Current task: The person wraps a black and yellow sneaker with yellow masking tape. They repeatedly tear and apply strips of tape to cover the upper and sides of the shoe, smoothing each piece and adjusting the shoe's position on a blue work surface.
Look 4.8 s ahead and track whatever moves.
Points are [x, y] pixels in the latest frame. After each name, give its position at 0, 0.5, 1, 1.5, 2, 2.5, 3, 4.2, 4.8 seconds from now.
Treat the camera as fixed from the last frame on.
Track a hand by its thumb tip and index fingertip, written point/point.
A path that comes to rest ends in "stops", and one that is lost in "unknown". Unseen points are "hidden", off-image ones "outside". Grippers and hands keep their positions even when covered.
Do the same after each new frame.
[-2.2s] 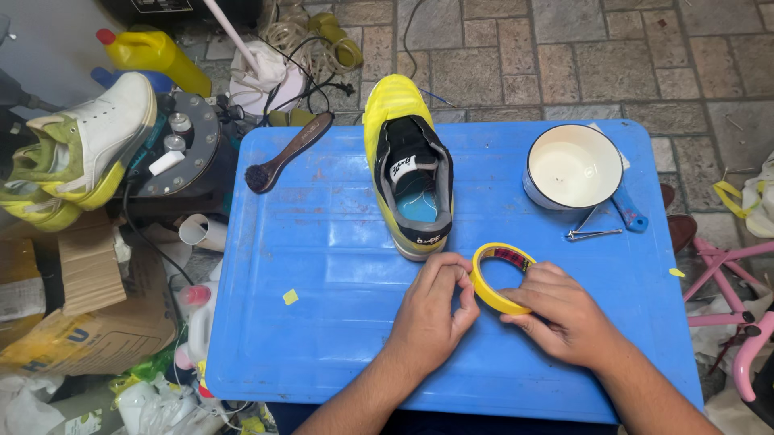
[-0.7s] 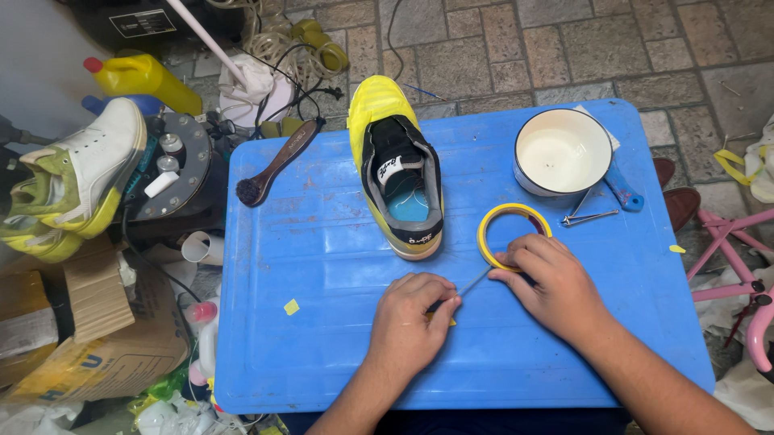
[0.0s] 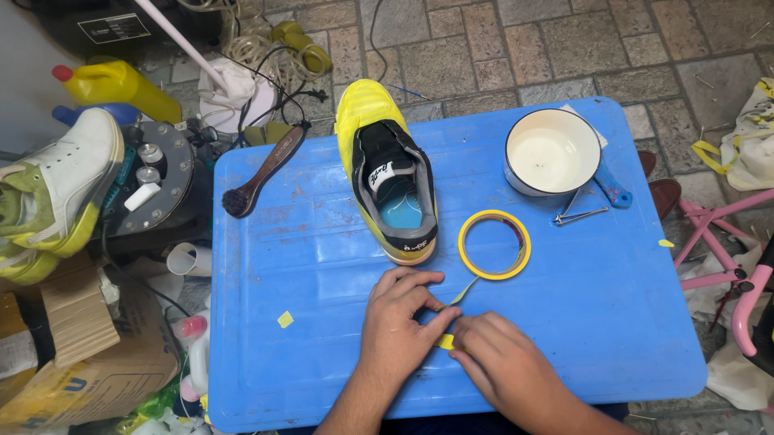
yellow masking tape roll: [493, 245] [490, 249] [468, 246] stops
strip of yellow masking tape: [461, 294] [456, 293] [456, 294] [464, 295] [453, 307] [441, 297] [428, 286] [419, 292] [411, 278]
short yellow tape scrap: [446, 342] hidden hidden hidden hidden hidden [475, 299] [475, 299] hidden
left hand: [456, 314]/[434, 309] [447, 308]/[430, 315] [449, 307]/[436, 315] [458, 314]/[453, 316] [455, 314]/[436, 321] [437, 333]/[427, 336] [409, 320]/[398, 283] [400, 294]/[405, 281] [399, 280]/[397, 266]
right hand: [453, 358]/[458, 339] [482, 303]/[490, 294] [477, 302]/[489, 295] [477, 298]/[482, 280] [476, 297]/[482, 280] [467, 308]/[453, 300] [461, 287]/[450, 269] [447, 291]/[439, 285] [439, 285]/[430, 277]

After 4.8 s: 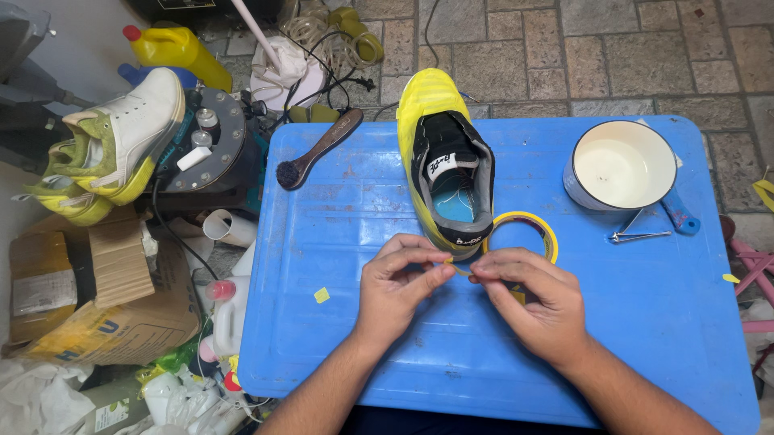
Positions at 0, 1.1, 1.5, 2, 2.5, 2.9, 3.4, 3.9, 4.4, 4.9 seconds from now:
strip of yellow masking tape: [461, 271] [456, 259] [456, 253] [459, 254] [459, 253] [459, 250] [458, 251] [477, 258] [479, 253] [465, 246]
left hand: [448, 271]/[447, 257] [442, 260]/[445, 243] [445, 254]/[444, 241] [444, 255]/[444, 240] [447, 252]/[444, 240] [449, 248]/[438, 236] [445, 246]/[425, 231] [469, 267]/[471, 246] [470, 258]/[470, 245] [468, 259]/[462, 229]
right hand: [490, 282]/[482, 273] [476, 273]/[471, 264] [477, 271]/[474, 262] [481, 273]/[477, 265] [482, 272]/[478, 264] [483, 271]/[478, 263] [483, 265]/[483, 255] [492, 260]/[494, 251] [484, 261]/[493, 246] [491, 257]/[493, 244]

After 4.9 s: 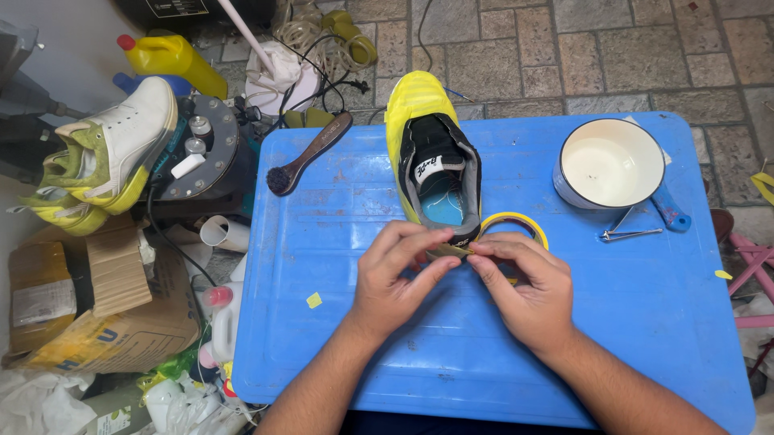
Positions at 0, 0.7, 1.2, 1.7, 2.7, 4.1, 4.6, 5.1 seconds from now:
left hand: [453, 264]/[445, 234] [435, 250]/[433, 228] [434, 248]/[435, 228] [436, 245]/[437, 227] [433, 255]/[430, 234] [436, 248]/[433, 230] [433, 248]/[432, 227] [428, 248]/[429, 226]
right hand: [478, 260]/[479, 247] [483, 252]/[483, 239] [485, 251]/[481, 236] [484, 251]/[483, 237] [485, 242]/[486, 237] [481, 239]/[483, 234] [485, 239]/[485, 231] [490, 240]/[492, 229]

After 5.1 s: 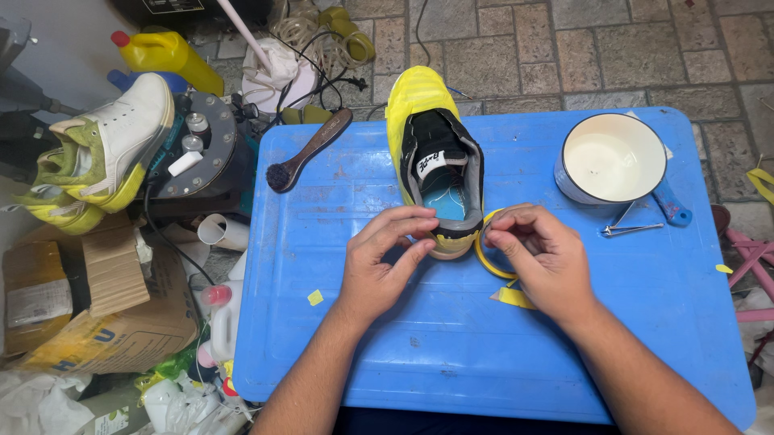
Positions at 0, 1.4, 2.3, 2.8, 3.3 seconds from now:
yellow masking tape roll: [510, 243] [511, 295] [534, 269] [535, 262] [509, 229]
left hand: [433, 245]/[434, 222] [497, 318]/[487, 306] [498, 305]/[489, 297] [485, 287]/[477, 283] [449, 279]/[441, 275]
right hand: [495, 236]/[497, 226] [531, 341]/[513, 301] [528, 313]/[526, 289] [545, 305]/[537, 285] [525, 269]/[528, 253]

